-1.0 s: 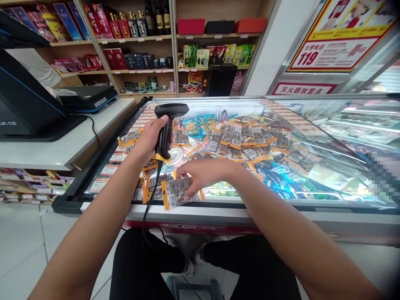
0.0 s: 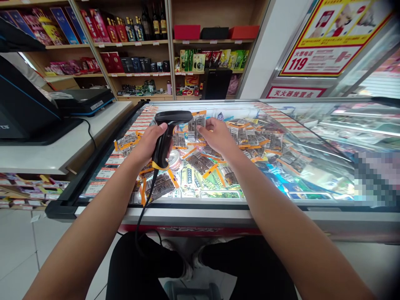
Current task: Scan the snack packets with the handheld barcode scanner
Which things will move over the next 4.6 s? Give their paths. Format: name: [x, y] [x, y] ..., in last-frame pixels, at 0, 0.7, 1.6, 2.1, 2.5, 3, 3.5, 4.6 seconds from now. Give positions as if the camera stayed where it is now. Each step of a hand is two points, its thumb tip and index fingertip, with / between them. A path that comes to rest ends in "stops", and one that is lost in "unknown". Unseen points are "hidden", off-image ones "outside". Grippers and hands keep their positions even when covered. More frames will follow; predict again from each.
black handheld barcode scanner: [167, 133] [161, 128] [161, 128] [177, 144] [177, 143] [150, 120] [148, 119] [166, 131]
orange-edged snack packet: [179, 141] [179, 141] [184, 135] [207, 116] [208, 115] hidden hidden hidden
left hand: [167, 123]/[171, 137] [161, 116]/[166, 131] [161, 118]/[167, 131] [183, 140]/[176, 150] [182, 140]/[175, 149] [144, 107]/[160, 122] [139, 103]/[159, 116] [167, 118]/[170, 137]
right hand: [197, 126]/[202, 130] [183, 141]/[179, 129] [183, 139]/[185, 134] [201, 118]/[203, 120] [203, 117]/[203, 119] [191, 140]/[195, 124] [165, 160]/[160, 144] [194, 126]/[202, 128]

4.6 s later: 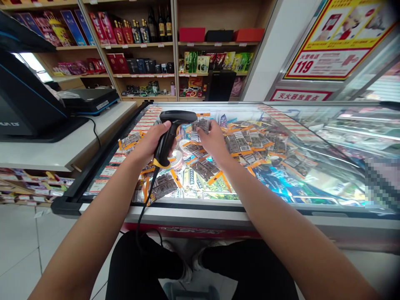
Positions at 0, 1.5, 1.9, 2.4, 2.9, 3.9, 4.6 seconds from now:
black handheld barcode scanner: [171, 132] [152, 121] [154, 121] [164, 128] [166, 129] [156, 122] [168, 134]
orange-edged snack packet: hidden [168, 132] [171, 133] [199, 115] [198, 120] hidden hidden
orange-edged snack packet: hidden hidden hidden hidden hidden [170, 148] [195, 125]
left hand: [172, 119]/[174, 138] [148, 107]/[157, 121] [151, 107]/[161, 121] [163, 116]/[168, 132] [165, 118]/[170, 136] [152, 110]/[167, 119] [170, 125]/[174, 138]
right hand: [198, 127]/[205, 129] [169, 137]/[170, 127] [174, 136]/[172, 129] [196, 128]/[201, 121] [195, 132]/[200, 123] [163, 160]/[167, 145] [197, 123]/[200, 123]

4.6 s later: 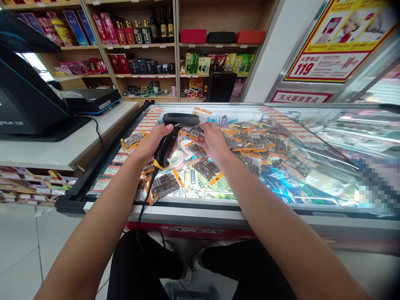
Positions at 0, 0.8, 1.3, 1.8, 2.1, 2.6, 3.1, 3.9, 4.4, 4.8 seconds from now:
black handheld barcode scanner: [172, 134] [178, 139] [173, 132] [148, 120] [139, 126] [142, 125] [152, 136] [159, 144] [143, 129] [138, 126]
orange-edged snack packet: [198, 126] [206, 115] [226, 123] hidden hidden hidden hidden hidden hidden hidden
orange-edged snack packet: [166, 184] [166, 184] [166, 184] [166, 184] [164, 184] [178, 171] [181, 158] [191, 142] [224, 130] hidden
left hand: [174, 125]/[178, 138] [183, 134]/[178, 144] [175, 127]/[174, 135] [144, 111]/[159, 123] [139, 122]/[147, 128] [139, 115]/[152, 126] [153, 125]/[159, 139] [160, 138]/[160, 152] [141, 121]/[153, 132] [132, 112]/[147, 128]
right hand: [199, 123]/[202, 124] [207, 120]/[208, 119] [228, 128]/[231, 121] [163, 174]/[162, 162] [162, 175]/[158, 158] [180, 164]/[176, 153] [187, 169]/[181, 152] [196, 127]/[194, 130] [227, 116]/[228, 117] [159, 158]/[163, 149]

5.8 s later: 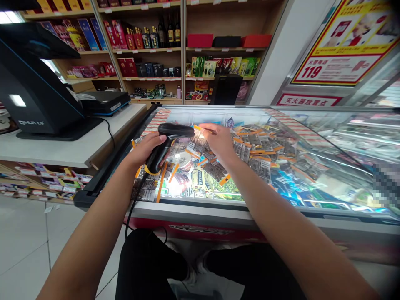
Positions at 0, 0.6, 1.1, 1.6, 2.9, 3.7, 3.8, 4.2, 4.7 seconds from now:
black handheld barcode scanner: [166, 142] [158, 135] [159, 135] [159, 135] [156, 131] [154, 128] [154, 128] [160, 136] [161, 136]
orange-edged snack packet: hidden hidden [173, 161] [190, 132] [226, 134] hidden hidden hidden hidden
orange-edged snack packet: hidden hidden hidden hidden hidden [169, 163] [170, 153] [190, 129] [192, 128]
left hand: [167, 137]/[169, 149] [159, 124]/[164, 137] [161, 125]/[163, 140] [159, 122]/[166, 137] [155, 120]/[161, 134] [150, 117]/[163, 129] [151, 116]/[163, 128] [162, 126]/[166, 138] [162, 126]/[166, 140]
right hand: [202, 129]/[198, 127] [203, 145]/[202, 148] [169, 169]/[166, 160] [191, 141]/[194, 139] [234, 131]/[234, 131] [165, 174]/[166, 159] [172, 161]/[173, 155] [188, 139]/[194, 138] [190, 139]/[193, 136]

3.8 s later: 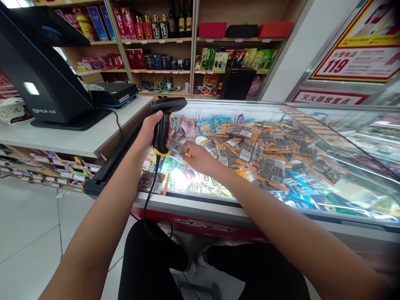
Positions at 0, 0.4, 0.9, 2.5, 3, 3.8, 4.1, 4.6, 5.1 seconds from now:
black handheld barcode scanner: [164, 120] [170, 128] [171, 128] [150, 182] [162, 181] [181, 113] [185, 126] stops
orange-edged snack packet: [178, 147] [200, 123] [202, 122] hidden hidden hidden hidden hidden hidden
orange-edged snack packet: hidden hidden hidden hidden [172, 152] [210, 125] [215, 124] stops
left hand: [162, 107]/[173, 121] [172, 117]/[175, 131] [173, 118]/[176, 132] [154, 185]/[155, 186] [162, 185]/[166, 183] [181, 97]/[190, 114] [184, 111]/[192, 128] [187, 112]/[194, 129] [187, 113]/[191, 131]
right hand: [180, 155]/[181, 149] [198, 133]/[204, 133] [199, 133]/[203, 130] unknown

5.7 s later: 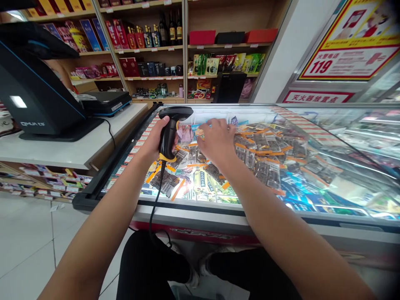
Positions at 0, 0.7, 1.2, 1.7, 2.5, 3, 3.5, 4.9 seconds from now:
black handheld barcode scanner: [171, 128] [169, 127] [182, 144] [172, 131] [159, 121] [172, 132] [167, 127] [169, 128]
orange-edged snack packet: [179, 157] [188, 141] [216, 124] hidden hidden hidden hidden hidden
orange-edged snack packet: [169, 183] [169, 183] [169, 183] [169, 183] [192, 133] [209, 123] hidden hidden
left hand: [169, 114]/[178, 129] [167, 113]/[177, 129] [185, 135]/[183, 151] [173, 119]/[180, 135] [152, 102]/[172, 123] [172, 120]/[180, 135] [165, 111]/[176, 127] [167, 115]/[177, 133]
right hand: [200, 135]/[201, 129] [190, 137]/[194, 131] [217, 119]/[220, 120] [217, 128]/[231, 114] [187, 138]/[197, 139] [204, 126]/[216, 127] [229, 128]/[238, 120] unknown

